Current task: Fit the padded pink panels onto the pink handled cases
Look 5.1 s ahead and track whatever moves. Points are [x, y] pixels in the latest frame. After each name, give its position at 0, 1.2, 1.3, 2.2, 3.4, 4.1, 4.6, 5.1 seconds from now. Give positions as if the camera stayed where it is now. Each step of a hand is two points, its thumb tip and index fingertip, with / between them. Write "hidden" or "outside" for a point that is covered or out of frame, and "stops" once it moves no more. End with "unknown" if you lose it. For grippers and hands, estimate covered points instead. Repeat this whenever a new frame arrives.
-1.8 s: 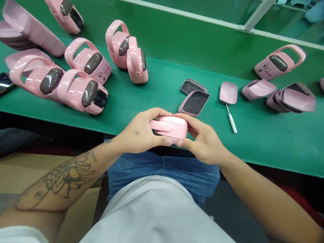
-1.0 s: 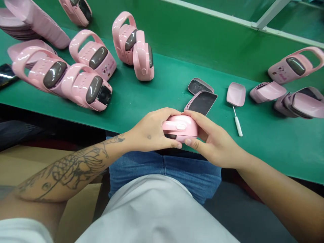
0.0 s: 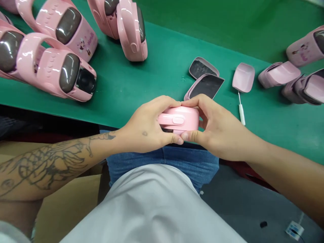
pink handled case: [179, 121] [180, 118] [180, 118] [179, 119] [177, 118] [190, 121] [199, 131] [179, 128]
left hand: [186, 140]/[181, 109] [179, 140]/[178, 107] [180, 137]/[177, 107] [181, 136]/[178, 111] [177, 140]/[180, 104] [191, 136]/[200, 109] [182, 141]/[185, 105] [178, 144]/[182, 115]
right hand: [174, 136]/[178, 110] [177, 132]/[176, 101] [177, 133]/[175, 103] [177, 136]/[176, 104] [180, 130]/[181, 103] [188, 134]/[191, 105] [206, 146]/[214, 123] [196, 140]/[207, 111]

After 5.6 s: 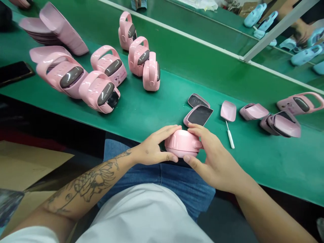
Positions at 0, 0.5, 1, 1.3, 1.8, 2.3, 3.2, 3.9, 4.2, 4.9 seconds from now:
pink handled case: [182, 143] [187, 142] [186, 138] [187, 138] [182, 136] [181, 137] [184, 144] [183, 142] [184, 142] [189, 148]
left hand: [179, 164]/[182, 128] [186, 166]/[189, 126] [179, 131]/[190, 124] [183, 129]/[191, 122] [174, 116]/[187, 123] [170, 115]/[184, 124] [180, 130]/[190, 130] [177, 122]/[188, 128] [181, 123]/[190, 128] [188, 158]/[196, 135]
right hand: [183, 156]/[184, 130] [185, 155]/[184, 129] [180, 150]/[188, 124] [180, 152]/[187, 125] [170, 151]/[183, 123] [173, 150]/[186, 130] [177, 153]/[185, 135] [176, 150]/[181, 128] [176, 152]/[184, 129] [186, 158]/[188, 136]

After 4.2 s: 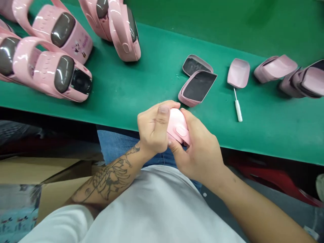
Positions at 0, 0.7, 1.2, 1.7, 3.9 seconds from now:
pink handled case: [177, 126] [182, 131] [184, 129] [155, 136] outside
left hand: [167, 103]/[184, 108] [183, 144]/[191, 116] [185, 142]/[191, 110] [137, 152]/[140, 117] [85, 135]/[74, 125]
right hand: [169, 139]/[177, 110] [181, 145]/[181, 118] [179, 140]/[184, 118] [169, 145]/[167, 136] [209, 72]/[208, 80]

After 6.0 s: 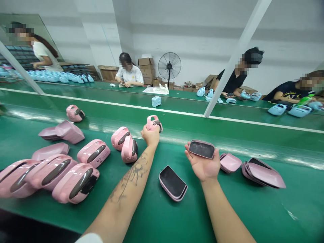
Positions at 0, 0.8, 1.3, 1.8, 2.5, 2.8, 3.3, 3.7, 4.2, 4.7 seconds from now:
pink handled case: [154, 125] [123, 241] outside outside outside outside outside outside outside outside
padded pink panel: [201, 149] outside outside outside outside outside outside outside outside outside
left hand: [161, 122]/[156, 120] [118, 226]/[132, 204] outside/[139, 231] outside/[149, 232] outside outside outside/[141, 240] outside outside/[132, 213] outside/[134, 220]
right hand: [217, 145]/[198, 141] outside/[165, 205] outside/[137, 240] outside outside outside outside outside outside/[163, 233] outside/[162, 217]

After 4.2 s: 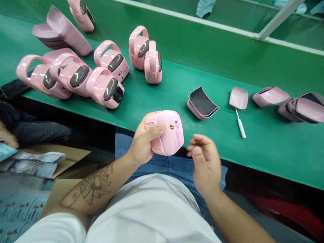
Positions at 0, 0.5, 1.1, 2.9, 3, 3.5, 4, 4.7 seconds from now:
pink handled case: [162, 132] [175, 135] [177, 139] [176, 113] [172, 113] [168, 122] [173, 127] [176, 133]
padded pink panel: [172, 133] [174, 146] [175, 151] [173, 131] [171, 127] [165, 133] [170, 137] [175, 142]
left hand: [166, 126]/[162, 114] [176, 148]/[167, 118] [172, 147]/[168, 121] [137, 83]/[162, 102] [141, 87]/[157, 103] [152, 107]/[162, 111] [161, 119]/[153, 103] [178, 148]/[187, 127]
right hand: [190, 150]/[192, 130] [189, 145]/[189, 122] [189, 151]/[186, 127] [243, 119]/[194, 96] [224, 122]/[195, 98] [159, 146]/[187, 109] [166, 147]/[185, 112] [176, 145]/[174, 119]

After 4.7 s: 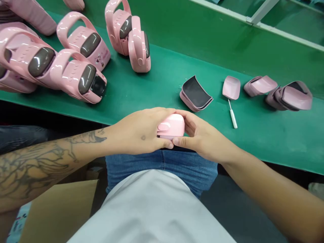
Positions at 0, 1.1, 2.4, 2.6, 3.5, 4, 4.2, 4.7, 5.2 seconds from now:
pink handled case: [170, 128] [166, 127] [191, 135] [193, 133] [184, 129] [187, 128] [188, 125] [189, 128] [194, 132]
padded pink panel: [170, 138] [166, 138] [188, 146] [189, 144] [182, 139] [183, 138] [183, 134] [182, 137] [187, 142]
left hand: [172, 145]/[182, 121] [168, 146]/[176, 115] [182, 146]/[186, 119] [182, 145]/[187, 117] [183, 151]/[186, 111] [193, 152]/[192, 106] [195, 147]/[189, 105] [195, 147]/[196, 109] [201, 157]/[202, 117]
right hand: [170, 142]/[167, 112] [169, 145]/[172, 109] [187, 146]/[201, 124] [189, 145]/[203, 124] [187, 143]/[198, 113] [186, 140]/[184, 110] [187, 136]/[185, 109] [186, 141]/[182, 113] [190, 142]/[185, 117]

